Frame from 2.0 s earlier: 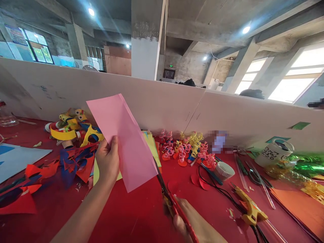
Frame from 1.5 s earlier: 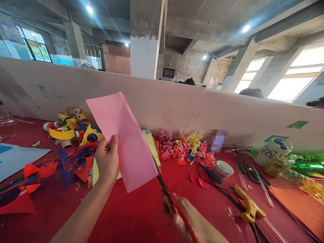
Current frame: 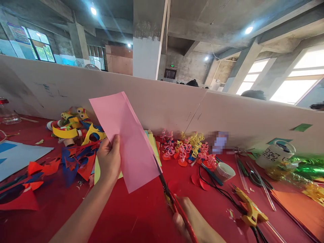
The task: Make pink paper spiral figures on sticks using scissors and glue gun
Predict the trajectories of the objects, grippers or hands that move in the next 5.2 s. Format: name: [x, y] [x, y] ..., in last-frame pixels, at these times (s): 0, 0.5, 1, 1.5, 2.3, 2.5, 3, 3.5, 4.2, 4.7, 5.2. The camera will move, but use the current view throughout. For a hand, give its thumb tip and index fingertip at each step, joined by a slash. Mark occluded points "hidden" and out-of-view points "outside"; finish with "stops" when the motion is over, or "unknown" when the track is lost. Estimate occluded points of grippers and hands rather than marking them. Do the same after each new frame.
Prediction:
pink paper sheet: [126, 140] [126, 140] [130, 136] [138, 140] [138, 142] [138, 142] [137, 142] [150, 152] [149, 152] [149, 152] [148, 156]
red and yellow handled scissors: [170, 196] [170, 195] [171, 192] [176, 192] [178, 191] [178, 191] [176, 191] [186, 193] [187, 192] [185, 190] [183, 191]
left hand: [119, 135]/[122, 137] [118, 135]/[122, 138] [128, 136]/[124, 130] [136, 141]/[133, 137] [137, 141]/[134, 139] [137, 141]/[133, 138] [137, 141]/[134, 139] [147, 149]/[145, 144] [149, 151]/[149, 151] [147, 150]/[148, 148] [146, 150]/[148, 146]
right hand: [173, 216]/[173, 220] [172, 215]/[177, 218] [176, 214]/[179, 217] [183, 210]/[177, 218] [182, 211]/[176, 216] [182, 211]/[174, 215] [181, 212]/[180, 214] [188, 207]/[177, 209] [192, 205]/[183, 211] [188, 206]/[181, 208] [186, 209]/[179, 211]

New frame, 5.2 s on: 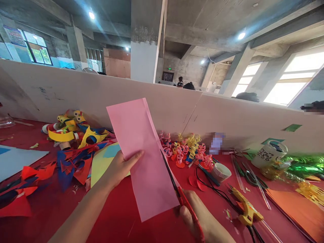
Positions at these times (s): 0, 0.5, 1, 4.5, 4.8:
pink paper sheet: [145, 158] [151, 167] [150, 165] [157, 181] [155, 176]
left hand: [143, 152]/[145, 148] [150, 159]/[153, 156] [149, 159]/[151, 157] [150, 160]/[154, 156] [147, 155]/[150, 150]
right hand: [182, 210]/[176, 213] [185, 205]/[174, 208] [184, 204]/[176, 209] unknown

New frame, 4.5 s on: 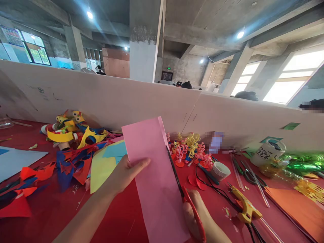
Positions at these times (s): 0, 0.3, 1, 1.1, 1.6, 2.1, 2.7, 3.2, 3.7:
pink paper sheet: [156, 180] [155, 175] [160, 182] [160, 182] [159, 184] [155, 183] [154, 186] [159, 184] [160, 188]
left hand: [149, 159]/[153, 155] [146, 154]/[149, 150] [153, 161]/[156, 164] [152, 161]/[156, 163] [153, 160]/[157, 161] [147, 155]/[150, 152] [152, 158]/[153, 159] [157, 161]/[158, 161] [157, 162]/[158, 164]

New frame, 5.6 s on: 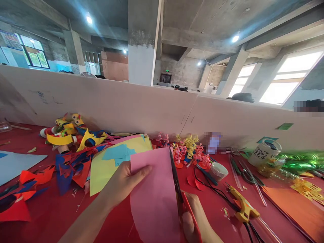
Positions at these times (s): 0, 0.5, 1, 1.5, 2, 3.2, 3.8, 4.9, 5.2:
pink paper sheet: [154, 196] [145, 195] [91, 173] [116, 174] stops
red and yellow handled scissors: [181, 196] [180, 197] [195, 190] [227, 184] [223, 195] [209, 195] stops
thin pink paper strip: hidden [150, 233] [150, 233] [150, 233] [150, 233] [162, 199] [160, 198] [171, 230] [170, 231]
left hand: [151, 167]/[154, 169] [146, 173]/[145, 179] [101, 144]/[104, 144] [127, 196]/[142, 193] [126, 218]/[129, 216] [154, 202]/[157, 208] [154, 201]/[157, 208] [158, 196]/[161, 195] [159, 195]/[161, 193]
right hand: [186, 218]/[177, 217] [182, 213]/[179, 217] [221, 213]/[191, 216] [213, 174]/[217, 187] [221, 198]/[223, 200] [163, 204]/[160, 202] [164, 207]/[159, 206] [160, 197]/[161, 197] [160, 192]/[164, 195]

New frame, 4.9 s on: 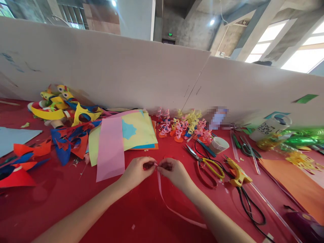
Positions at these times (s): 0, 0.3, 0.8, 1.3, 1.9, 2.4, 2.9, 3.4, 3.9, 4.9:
thin pink paper strip: [165, 202] [164, 203] [161, 204] [161, 202] [155, 197] [153, 197] [151, 198] [151, 200] [153, 195] [152, 193]
left hand: [155, 167]/[158, 166] [156, 166]/[158, 164] [157, 166]/[157, 163] [156, 168]/[158, 161] [156, 165]/[156, 161] [156, 165]/[156, 162] [154, 164]/[154, 160] [155, 167]/[157, 159] [159, 167]/[158, 162] [155, 166]/[156, 168]

